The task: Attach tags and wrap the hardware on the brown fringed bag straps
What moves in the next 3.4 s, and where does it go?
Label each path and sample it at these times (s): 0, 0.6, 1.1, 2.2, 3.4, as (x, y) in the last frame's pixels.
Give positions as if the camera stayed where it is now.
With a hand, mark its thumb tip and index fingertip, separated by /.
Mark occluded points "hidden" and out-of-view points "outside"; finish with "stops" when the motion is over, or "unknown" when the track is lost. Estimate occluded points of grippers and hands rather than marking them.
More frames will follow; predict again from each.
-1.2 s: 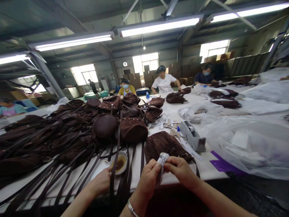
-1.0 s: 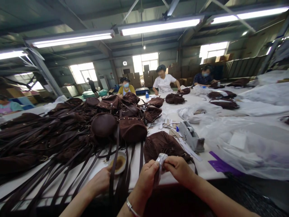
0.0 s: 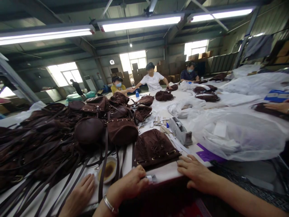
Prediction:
brown fringed bag: (155, 149) (155, 149) (156, 140) (159, 139) (157, 138)
coiled strap wrapped in white paper: (150, 179) (144, 156) (136, 175) stops
left hand: (149, 180)/(149, 186) (148, 160)/(147, 155) (153, 152)/(153, 147) (153, 150)/(154, 145) (157, 153)/(154, 153)
right hand: (187, 181)/(178, 173) (188, 168)/(180, 168) (185, 166)/(180, 166) (186, 167)/(179, 166) (172, 157)/(164, 151)

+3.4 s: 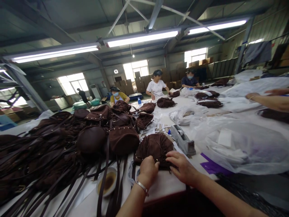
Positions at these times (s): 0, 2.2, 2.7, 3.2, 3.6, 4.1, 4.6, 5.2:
brown fringed bag: (155, 150) (156, 160) (154, 160) (152, 160) (155, 158) (149, 159) (154, 157) (151, 160)
left hand: (158, 164)/(155, 164) (162, 163)/(164, 169) (162, 165)/(164, 171) (165, 168)/(165, 173) (168, 170)/(167, 176) (165, 173)/(165, 176) unknown
right hand: (174, 169)/(166, 163) (161, 172)/(164, 182) (160, 181)/(164, 192) (173, 179)/(159, 167) (162, 169)/(155, 162) (163, 179)/(153, 173) (160, 169)/(152, 164) (159, 182)/(164, 193)

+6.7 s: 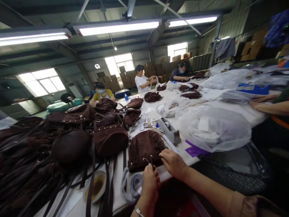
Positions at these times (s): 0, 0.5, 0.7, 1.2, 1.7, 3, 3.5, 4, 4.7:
white wrapping paper sheet: hidden hidden hidden hidden hidden hidden (226, 164) (166, 178) (165, 178)
right hand: (163, 157)/(159, 159) (156, 171)/(160, 180) (155, 175)/(161, 182) (154, 175)/(159, 183) (185, 184)/(182, 189) unknown

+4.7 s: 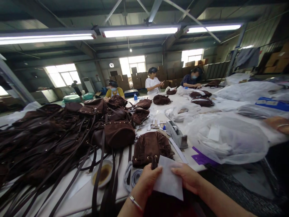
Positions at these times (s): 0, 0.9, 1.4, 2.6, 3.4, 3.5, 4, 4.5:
white wrapping paper sheet: (169, 177) (159, 172) (156, 169) (158, 172) (155, 172) (155, 172) (153, 170) (151, 168)
left hand: (164, 167)/(162, 167) (154, 175)/(152, 178) (153, 170)/(150, 166) (158, 164)/(157, 165) (154, 174)/(156, 169) (155, 175)/(157, 170) (154, 169)/(154, 171) (153, 166)/(154, 170)
right hand: (172, 170)/(167, 167) (163, 168)/(162, 166) (159, 160)/(156, 165) (156, 162)/(158, 168) (156, 166)/(154, 160) (155, 165)/(154, 158) (156, 166)/(156, 153) (154, 164)/(147, 161)

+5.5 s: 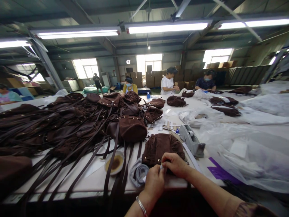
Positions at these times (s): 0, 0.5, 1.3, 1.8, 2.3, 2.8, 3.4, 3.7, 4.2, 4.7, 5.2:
white wrapping paper sheet: (162, 169) (164, 166) (164, 165) (164, 168) (164, 167) (164, 166) (164, 174) (166, 176) stops
piece of clear tape: hidden hidden (202, 147) (200, 151) (164, 165) (164, 165) hidden hidden hidden hidden hidden
left hand: (163, 167)/(165, 173) (163, 166)/(165, 172) (165, 165)/(165, 170) (164, 167)/(165, 173) (162, 170)/(164, 175) (161, 171)/(163, 169) (165, 167)/(167, 168) (166, 164)/(165, 172) (167, 174)/(170, 181) (166, 182)/(169, 193) (169, 192)/(171, 187)
right hand: (164, 164)/(162, 166) (200, 137)/(198, 140) (205, 146)/(203, 149) (201, 156)/(203, 160) (164, 165)/(167, 173) (165, 167)/(166, 174) (165, 165)/(169, 173) (166, 166)/(170, 174) (168, 165)/(172, 174) (168, 176)/(168, 187) (164, 177)/(164, 183)

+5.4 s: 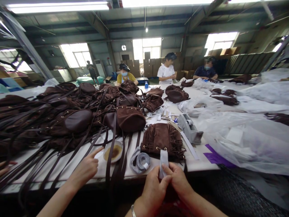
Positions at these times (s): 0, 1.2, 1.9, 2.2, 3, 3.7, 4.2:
piece of clear tape: hidden (195, 131) (199, 133) (197, 138) (159, 167) (162, 169) hidden
left hand: (168, 176)/(168, 173) (163, 167)/(163, 168) unknown
right hand: (162, 164)/(162, 169) (196, 133)/(194, 136) (202, 132)/(202, 135) (202, 137)/(203, 141) (162, 167)/(165, 174) (164, 169)/(164, 174) (165, 169)/(170, 176)

